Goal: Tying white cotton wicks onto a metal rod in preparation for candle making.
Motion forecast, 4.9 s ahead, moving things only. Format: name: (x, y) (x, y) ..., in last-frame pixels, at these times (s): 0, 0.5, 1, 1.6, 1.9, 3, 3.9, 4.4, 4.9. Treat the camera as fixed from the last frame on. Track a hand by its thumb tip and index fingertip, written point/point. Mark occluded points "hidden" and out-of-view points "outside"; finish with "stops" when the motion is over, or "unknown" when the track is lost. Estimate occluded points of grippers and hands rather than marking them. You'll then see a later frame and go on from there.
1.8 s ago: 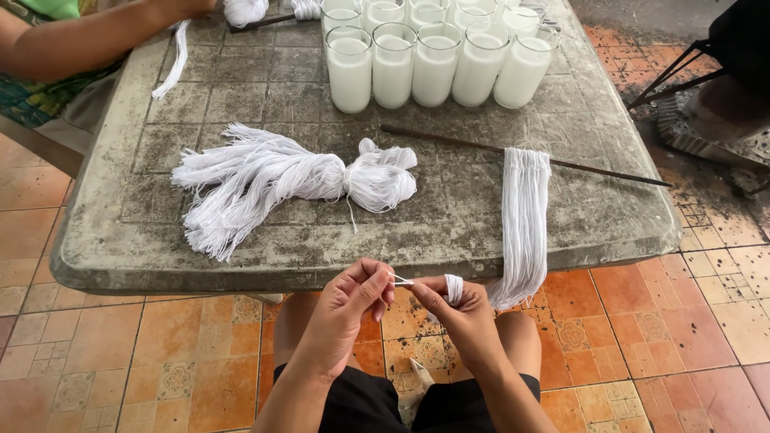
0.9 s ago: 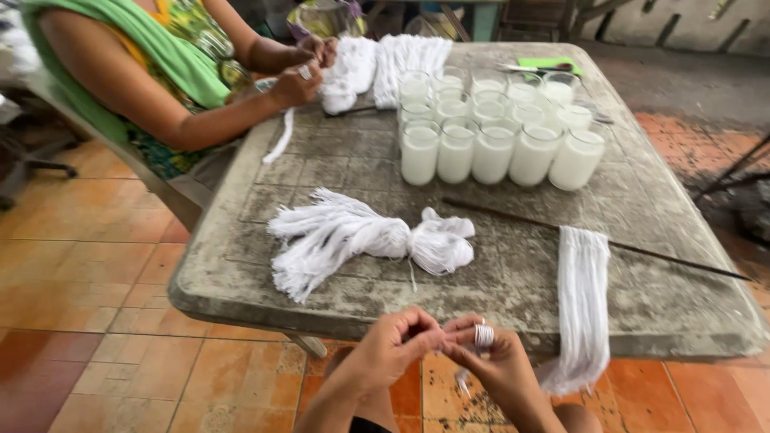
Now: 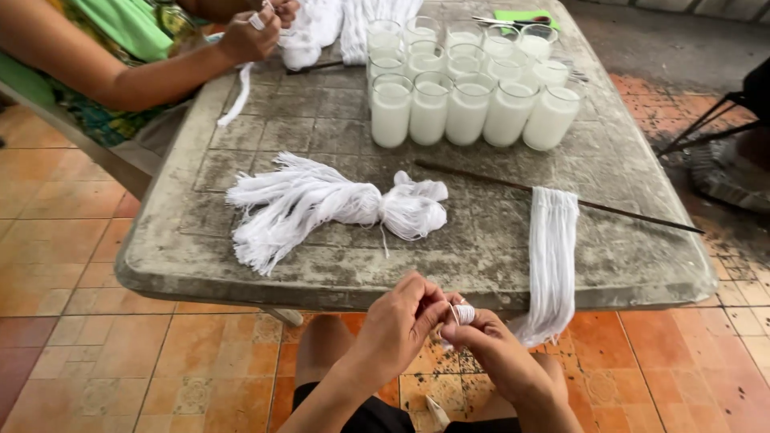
small bunch of looped white wicks: (462, 316) (496, 292) (471, 323) (475, 324) (478, 315) (453, 236) (563, 315) (616, 294) (456, 293)
single white cotton wick: hidden hidden hidden hidden hidden hidden (512, 341) (474, 256) (508, 294)
left hand: (449, 305)/(436, 307) (459, 326)/(470, 337) (395, 372)/(387, 370) (401, 373)/(390, 387) (412, 366)/(412, 342) (402, 231)/(418, 215) (514, 324)/(538, 279) (361, 261)/(365, 277) (415, 290)/(403, 315)
right hand: (443, 330)/(436, 333) (550, 247)/(488, 237) (526, 257)/(489, 242) (544, 259)/(503, 238) (511, 271)/(472, 252) (425, 239)/(427, 237) (514, 330)/(526, 322) (588, 255)/(595, 267) (416, 301)/(411, 300)

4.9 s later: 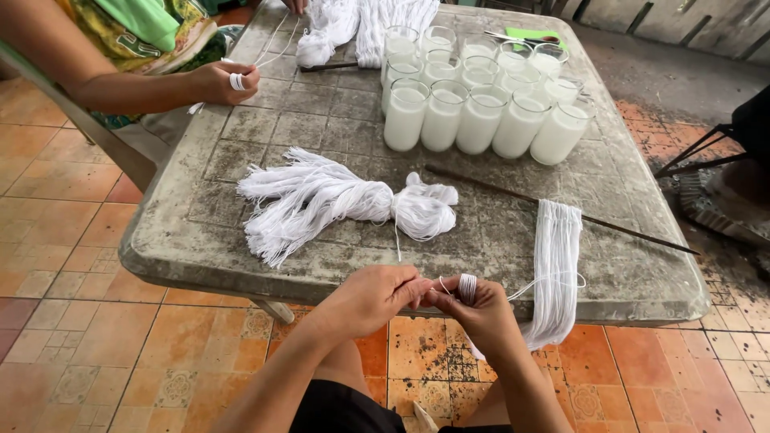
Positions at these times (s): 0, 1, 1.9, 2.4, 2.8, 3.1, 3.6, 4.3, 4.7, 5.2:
small bunch of looped white wicks: (468, 290) (479, 330) (493, 328) (487, 323) (483, 326) (483, 327) (490, 337) (501, 332) (612, 333) (617, 340)
single white cotton wick: (520, 292) (513, 306) (518, 301) (520, 300) (521, 300) (521, 300) (518, 308) (527, 300) (515, 297) (489, 313)
left hand: (431, 284)/(416, 307) (426, 298)/(452, 307) (445, 316)/(445, 319) (447, 314)/(446, 313) (450, 313)/(447, 318) (454, 316)/(452, 318) (444, 307)/(442, 310) (462, 334)/(470, 290) (410, 309)/(423, 316) (405, 293)/(405, 288)
right hand: (429, 294)/(424, 294) (440, 325)/(443, 325) (467, 324)/(455, 306) (451, 322)/(450, 327) (448, 326)/(444, 328) (448, 327)/(447, 331) (515, 306)/(472, 306) (455, 340)/(458, 332) (610, 288)/(623, 296) (588, 299)/(601, 302)

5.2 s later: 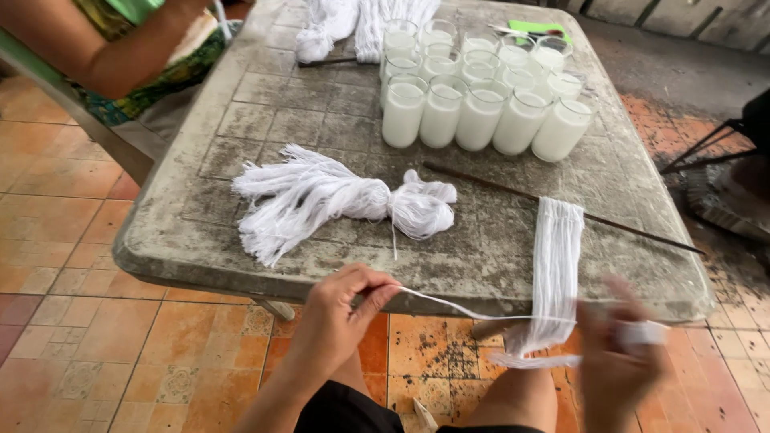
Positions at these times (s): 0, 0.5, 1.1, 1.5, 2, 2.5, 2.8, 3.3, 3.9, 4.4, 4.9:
small bunch of looped white wicks: (614, 343) (473, 299) (484, 310) (496, 303) (484, 308) (476, 304) (477, 308) (478, 308) (475, 310) (476, 309) (470, 312)
single white cotton wick: (481, 315) (414, 296) (395, 295) (443, 303) (444, 306) (445, 308) (446, 310) (446, 311) (435, 309) (431, 300) (427, 310)
left hand: (394, 295)/(394, 290) (395, 305)/(401, 300) (432, 312)/(435, 299) (437, 335)/(428, 343) (435, 306)/(435, 300) (434, 307)/(427, 312) (416, 298)/(415, 305) (444, 313)/(438, 313) (423, 308)/(419, 307) stops
right hand: (585, 300)/(598, 304) (425, 304)/(428, 296) (448, 323)/(452, 314) (457, 301)/(461, 302) (454, 315)/(453, 315) (454, 305)/(451, 310) (453, 306)/(453, 318) (455, 309)/(454, 319) (449, 309)/(450, 320) (445, 308)/(445, 320) (440, 312)/(442, 323)

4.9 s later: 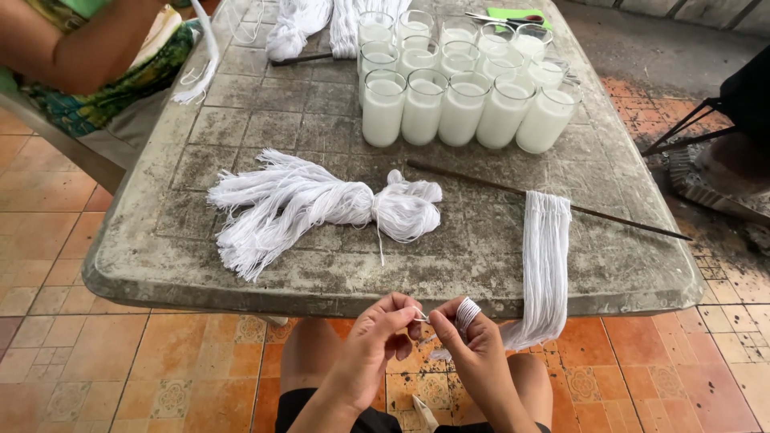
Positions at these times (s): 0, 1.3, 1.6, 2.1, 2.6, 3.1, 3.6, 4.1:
small bunch of looped white wicks: (466, 315) (478, 326) (480, 325) (478, 329) (470, 325) (484, 325) (452, 318) (457, 309)
single white cotton wick: (422, 316) (423, 316) (428, 312) (435, 326) (435, 328) (442, 327) (432, 316) (439, 318)
left hand: (413, 311)/(414, 318) (406, 306)/(410, 313) (407, 301)/(414, 307) (430, 321)/(430, 319) (424, 333)/(439, 332) (437, 338)/(436, 335) (425, 311)/(423, 307) (446, 322)/(451, 310)
right hand: (435, 317)/(437, 328) (441, 327)/(436, 327) (442, 324)/(437, 326) (442, 328)/(440, 335) (436, 339)/(438, 339) (445, 323)/(439, 312) (427, 332)/(432, 345) (446, 310)/(415, 303)

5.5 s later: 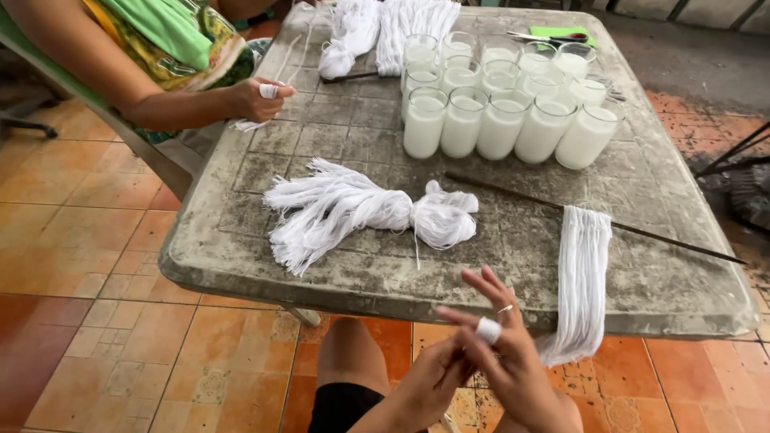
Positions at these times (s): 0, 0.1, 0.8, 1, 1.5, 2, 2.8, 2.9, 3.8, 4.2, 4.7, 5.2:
small bunch of looped white wicks: (487, 331) (501, 341) (452, 244) (495, 241) (493, 244) (498, 245) (479, 240) (480, 241) (582, 331) (641, 382) (487, 305) (509, 327)
single white cotton wick: hidden hidden hidden hidden hidden hidden hidden hidden hidden (532, 342) (544, 290) (535, 287)
left hand: (477, 352)/(482, 362) (473, 364)/(487, 374) (420, 201)/(424, 196) (416, 207)/(417, 203) (449, 255)/(461, 214) (449, 252)/(458, 209) (446, 253)/(458, 214) (448, 257)/(460, 215) (474, 262)/(495, 221) (465, 311)/(472, 329) (456, 309)/(437, 327) (429, 321)/(440, 322)
right hand: (455, 337)/(439, 314) (513, 314)/(484, 296) (407, 257)/(434, 249) (455, 247)/(476, 244) (459, 238)/(466, 245) (459, 248)/(472, 231) (457, 242)/(460, 241) (456, 241)/(458, 240) unknown

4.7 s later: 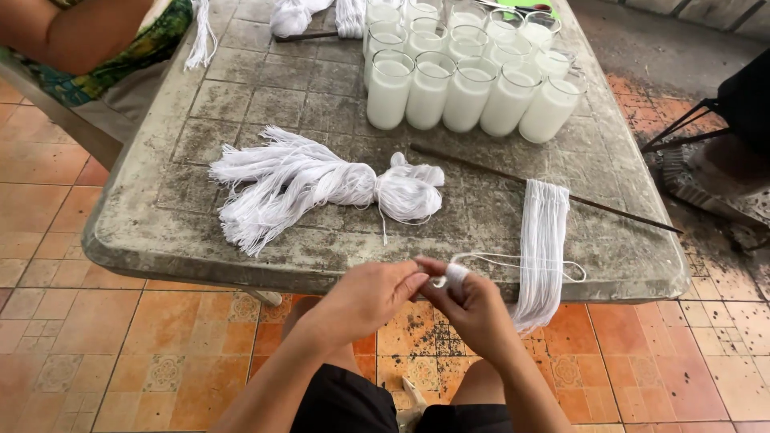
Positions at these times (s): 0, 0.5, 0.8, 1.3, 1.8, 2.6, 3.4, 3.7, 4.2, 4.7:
small bunch of looped white wicks: (455, 277) (476, 298) (466, 314) (468, 300) (475, 317) (477, 323) (603, 352) (500, 307) (492, 293) (498, 306)
single white cotton wick: (511, 260) (503, 257) (504, 259) (513, 260) (513, 261) (512, 260) (474, 316) (447, 310) (454, 310) (394, 284)
left hand: (425, 281)/(405, 300) (398, 296)/(409, 295) (428, 294)/(426, 303) (427, 310)/(427, 301) (430, 298)/(420, 301) (444, 318)/(458, 306) (457, 312)/(455, 310) (444, 313)/(441, 310) (452, 325)/(455, 330) (452, 313)/(457, 299)
right hand: (425, 292)/(420, 267) (438, 295)/(433, 294) (429, 313)/(425, 304) (430, 302)/(428, 305) (428, 308)/(431, 296) (437, 311)/(443, 296) (541, 323)/(558, 299) (454, 315)/(456, 311) (444, 303)/(443, 300) (464, 316)/(463, 309)

